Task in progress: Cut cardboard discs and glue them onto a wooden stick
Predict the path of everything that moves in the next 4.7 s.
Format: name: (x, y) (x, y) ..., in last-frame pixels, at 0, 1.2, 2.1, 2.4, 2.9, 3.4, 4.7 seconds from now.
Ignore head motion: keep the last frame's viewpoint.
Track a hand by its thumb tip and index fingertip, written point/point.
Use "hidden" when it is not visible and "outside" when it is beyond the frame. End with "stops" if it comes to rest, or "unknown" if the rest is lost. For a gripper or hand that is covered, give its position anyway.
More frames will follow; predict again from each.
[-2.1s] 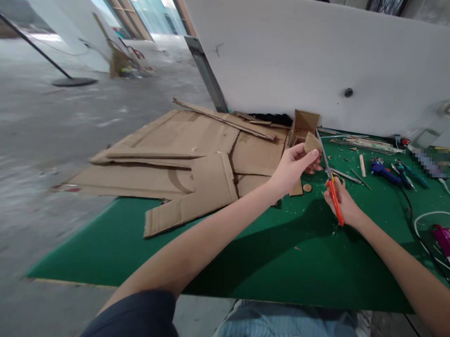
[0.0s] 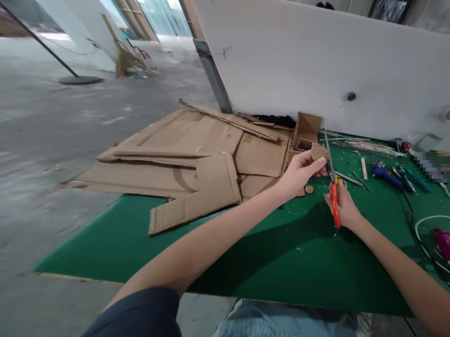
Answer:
left hand: (327, 159)/(325, 165) (323, 158)/(319, 161) (323, 160)/(319, 162) (323, 161)/(319, 164) (325, 161)/(321, 165) (323, 161)/(317, 167) (317, 167)/(315, 172)

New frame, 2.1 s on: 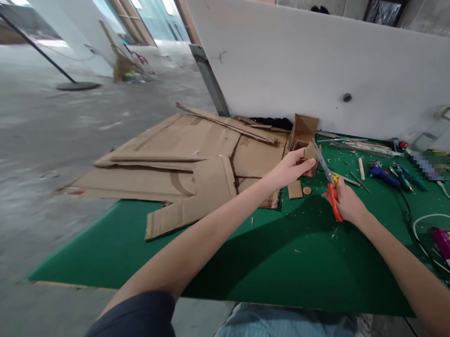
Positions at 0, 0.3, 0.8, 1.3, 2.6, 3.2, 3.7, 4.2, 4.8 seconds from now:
scissors with orange and yellow handles: (330, 178) (330, 178) (330, 178) (330, 177) (331, 178) (350, 172) (355, 170) (347, 173) (331, 178)
small brown cardboard piece: (311, 154) (313, 153) (314, 155) (313, 154) (314, 159) (322, 189) (326, 181) (321, 163) (315, 147)
left hand: (320, 161)/(315, 163) (319, 162)/(315, 165) (321, 162)/(317, 166) (319, 162)/(314, 168) (314, 168)/(312, 173) (324, 196)/(314, 195) (321, 186)/(324, 186) (320, 167)/(315, 166) (317, 153)/(309, 155)
right hand: (324, 193)/(331, 187) (325, 193)/(329, 187) (325, 192)/(328, 185) (324, 192)/(327, 188) (325, 194)/(324, 193) (325, 187)/(332, 184) (329, 184)/(335, 182) (331, 183)/(335, 187) (324, 193)/(326, 192)

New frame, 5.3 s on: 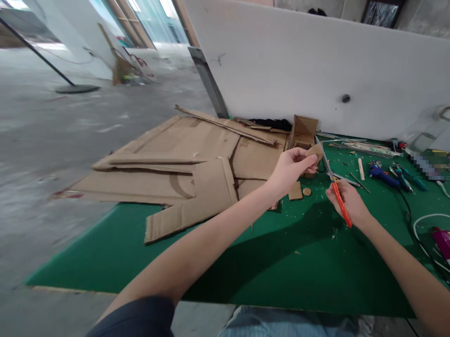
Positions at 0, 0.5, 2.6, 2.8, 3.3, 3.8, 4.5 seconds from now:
right hand: (325, 192)/(330, 194) (325, 190)/(335, 201) (325, 192)/(328, 193) (325, 191)/(331, 195) (326, 188)/(334, 198) unknown

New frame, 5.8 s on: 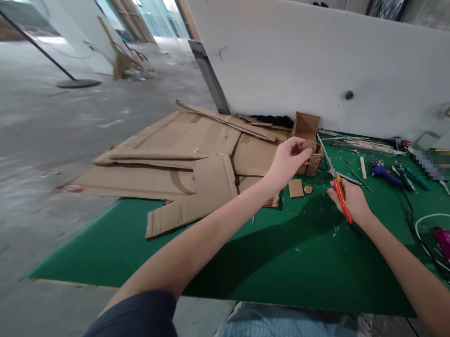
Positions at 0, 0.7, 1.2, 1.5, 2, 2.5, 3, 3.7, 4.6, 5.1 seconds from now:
small brown cardboard piece: (309, 146) (313, 152) (316, 155) (315, 154) (314, 155) (312, 156) (312, 154) (316, 158) (313, 148) (315, 151)
left hand: (313, 151)/(310, 150) (319, 154)/(315, 156) (321, 157)/(316, 159) (320, 155)/(317, 158) (320, 157)/(317, 156) (318, 157)/(317, 158) (317, 157)/(318, 156) (321, 161)/(323, 161) (314, 149)/(307, 147) (318, 152)/(308, 155)

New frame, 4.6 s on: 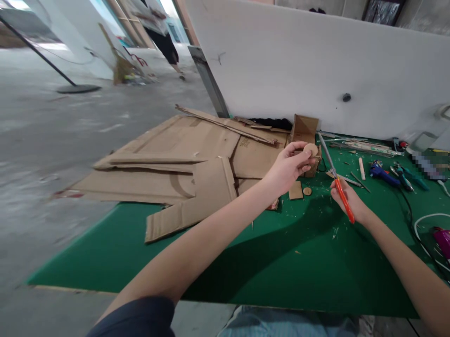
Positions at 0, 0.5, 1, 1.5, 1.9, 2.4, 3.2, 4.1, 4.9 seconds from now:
small brown cardboard piece: (311, 151) (313, 153) (314, 154) (313, 156) (312, 154) (313, 157) (313, 160) (311, 156) (312, 155)
left hand: (311, 151)/(305, 149) (316, 154)/(306, 157) (320, 159)/(311, 161) (321, 159)/(314, 163) (318, 156)/(313, 164) (319, 159)/(315, 166) (319, 162)/(312, 169) (316, 158)/(311, 167) (315, 155)/(313, 165)

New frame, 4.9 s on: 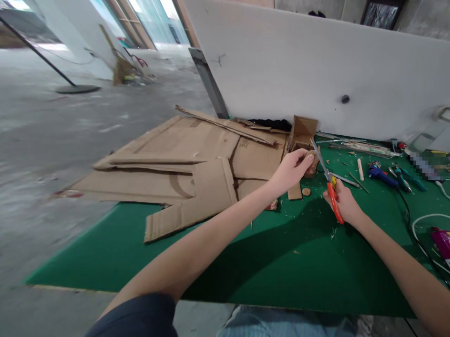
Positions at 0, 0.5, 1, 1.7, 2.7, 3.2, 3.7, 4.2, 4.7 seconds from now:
left hand: (314, 156)/(312, 166) (314, 163)/(308, 172) (312, 156)/(311, 158) (315, 160)/(316, 163) (318, 163)/(316, 165) (320, 165)/(318, 166) (318, 160)/(314, 167) (315, 163)/(313, 170) (315, 166)/(315, 170)

